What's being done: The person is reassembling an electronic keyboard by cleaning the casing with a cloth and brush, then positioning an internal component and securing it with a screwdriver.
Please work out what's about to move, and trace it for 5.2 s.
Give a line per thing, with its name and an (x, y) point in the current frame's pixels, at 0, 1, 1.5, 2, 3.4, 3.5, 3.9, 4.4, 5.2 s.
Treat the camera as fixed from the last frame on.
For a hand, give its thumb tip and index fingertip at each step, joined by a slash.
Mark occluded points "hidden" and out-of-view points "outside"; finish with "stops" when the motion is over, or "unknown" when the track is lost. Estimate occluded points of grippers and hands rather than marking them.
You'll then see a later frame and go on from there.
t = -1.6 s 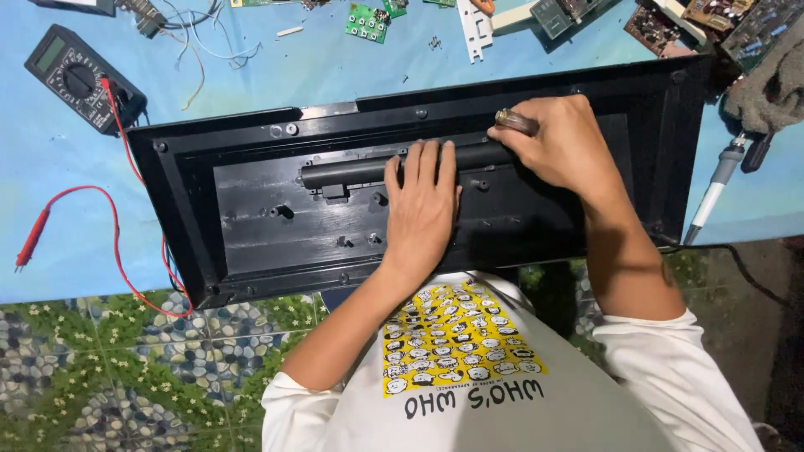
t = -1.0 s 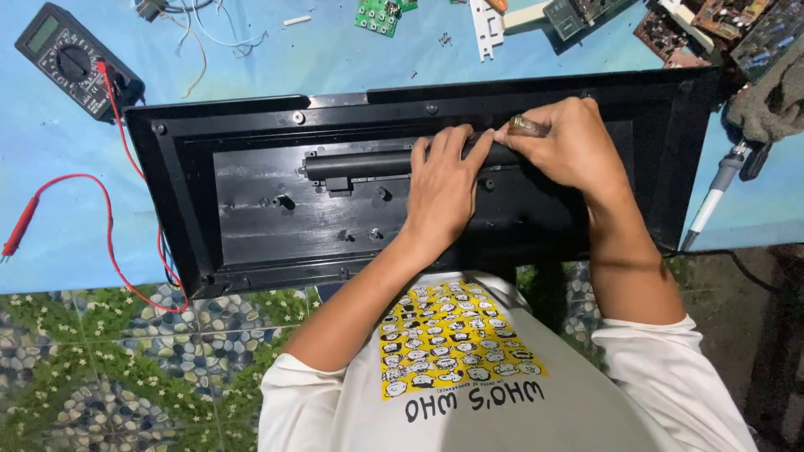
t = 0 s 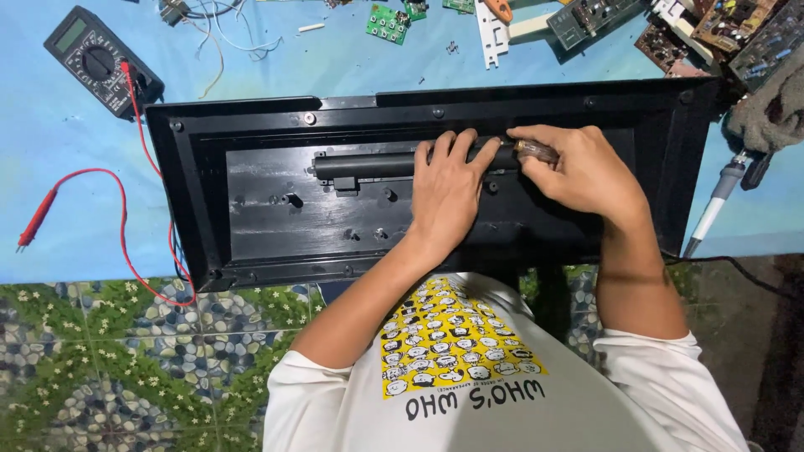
screwdriver with translucent brown handle: (535, 152) (545, 129) (544, 131) (544, 132) (528, 127) (534, 127) (531, 126) (522, 119) (539, 123)
left hand: (476, 167)/(496, 143) (475, 168)/(496, 144) (473, 168)/(493, 143) (473, 168)/(494, 144) (475, 165)/(489, 134) (475, 166)/(489, 134) (473, 159)/(494, 136) (472, 155)/(496, 130) (470, 152)/(491, 123)
right hand: (536, 166)/(514, 137) (534, 124)/(538, 101) (532, 125)/(536, 105) (530, 126)/(534, 107) (519, 128)/(523, 84) (518, 122)/(529, 81) (514, 122)/(520, 82) (509, 121)/(510, 84) (527, 113)/(535, 70)

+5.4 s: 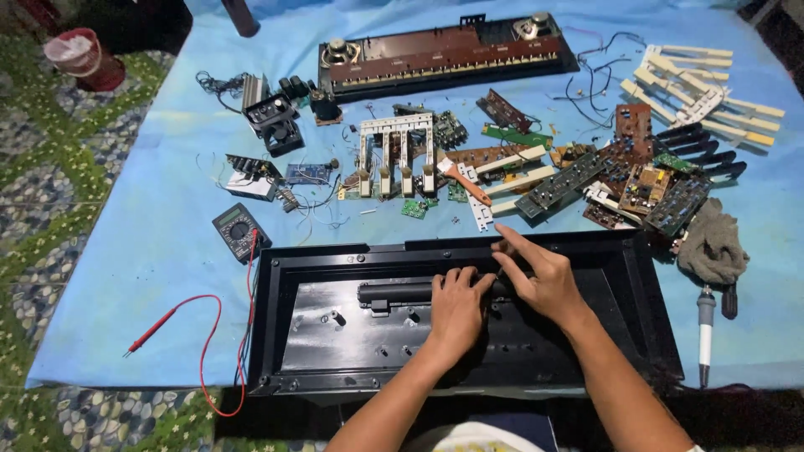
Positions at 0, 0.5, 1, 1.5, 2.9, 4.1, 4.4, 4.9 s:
screwdriver with translucent brown handle: (507, 255) (508, 254) (505, 248) (506, 242) (502, 251) (514, 240) (467, 195) (429, 195)
left hand: (477, 298)/(493, 280) (481, 288)/(491, 265) (481, 281)/(487, 258) (481, 274)/(488, 252) (476, 279)/(484, 254) (425, 295)/(430, 266) (425, 297)/(431, 269) (421, 294)/(430, 263)
right hand: (497, 253)/(493, 225) (497, 247)/(494, 218) (493, 240)/(495, 214) (494, 235)/(493, 205) (496, 241)/(495, 213) (512, 232)/(513, 203) (460, 202)/(452, 187) (429, 209)/(427, 199)

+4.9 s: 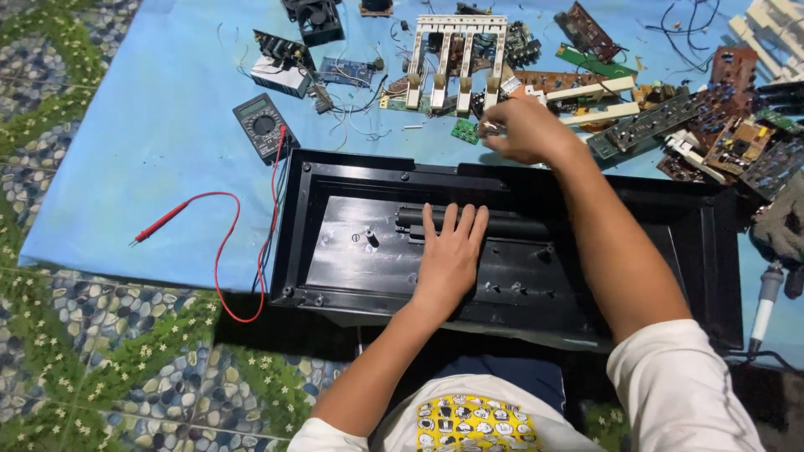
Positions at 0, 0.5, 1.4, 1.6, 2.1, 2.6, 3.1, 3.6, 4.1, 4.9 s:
screwdriver with translucent brown handle: (491, 127) (521, 137) (532, 115) (566, 139) (566, 239) (559, 240) (557, 242) (552, 246) (561, 262) (559, 259)
left hand: (465, 240)/(483, 206) (467, 232)/(482, 196) (468, 228)/(480, 186) (469, 231)/(481, 190) (460, 229)/(483, 194) (462, 227)/(484, 191) (460, 230)/(483, 193) (458, 243)/(482, 202) stops
right hand: (489, 143)/(486, 132) (512, 150)/(513, 145) (534, 123)/(529, 114) (563, 149)/(553, 139) (560, 232)/(563, 232) (556, 227)/(557, 227) (557, 230)/(557, 228) (554, 237)/(549, 232) (560, 252)/(555, 236) (555, 244)/(553, 240)

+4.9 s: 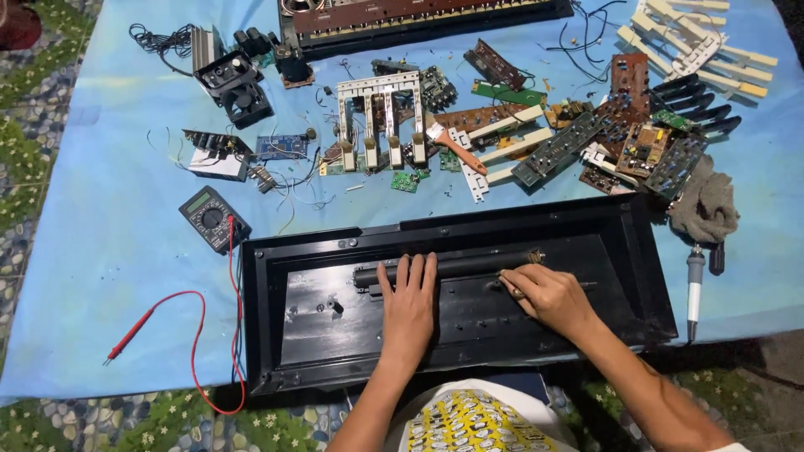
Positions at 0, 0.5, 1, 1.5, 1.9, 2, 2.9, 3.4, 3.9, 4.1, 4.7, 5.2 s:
screwdriver with translucent brown handle: (515, 293) (518, 290) (543, 269) (550, 274) (545, 274) (545, 273) (538, 272) (536, 270) (533, 270) (531, 268) (522, 267) (518, 268)
left hand: (422, 292)/(432, 254) (420, 290)/(431, 252) (418, 290)/(431, 253) (418, 286)/(430, 252) (420, 288)/(430, 253) (419, 289)/(430, 253) (413, 296)/(400, 259) (401, 298)/(390, 261) stops
right hand: (509, 279)/(507, 275) (509, 282)/(504, 273) (537, 269)/(530, 252) (542, 266)/(543, 258) (537, 265)/(538, 256) (537, 265)/(538, 257) (534, 264)/(534, 254) (531, 263)/(532, 254) (525, 266)/(526, 255) (523, 263)/(523, 253) (510, 260)/(514, 254) (516, 266)/(519, 262)

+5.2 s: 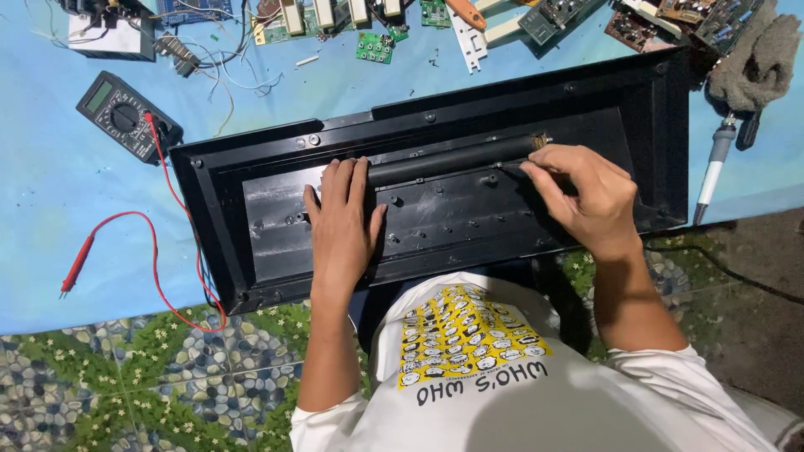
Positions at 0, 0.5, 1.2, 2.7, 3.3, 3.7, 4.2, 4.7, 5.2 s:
screwdriver with translucent brown handle: (533, 164) (532, 165) (526, 151) (528, 148) (522, 139) (521, 146) (529, 158) (530, 155) (526, 153)
left hand: (382, 206)/(364, 160) (382, 206)/(365, 159) (383, 207)/(365, 160) (380, 204)/(363, 156) (380, 202)/(363, 153) (381, 203)/(363, 155) (379, 201)/(360, 160) (368, 197)/(350, 155) (367, 193)/(348, 151)
right hand: (531, 162)/(535, 157) (514, 162)/(527, 159) (510, 152)/(513, 131) (511, 145)/(518, 123) (509, 142)/(514, 105) (514, 148)/(514, 118) (513, 151)/(517, 117) (524, 136)/(543, 101) (514, 136)/(528, 105)

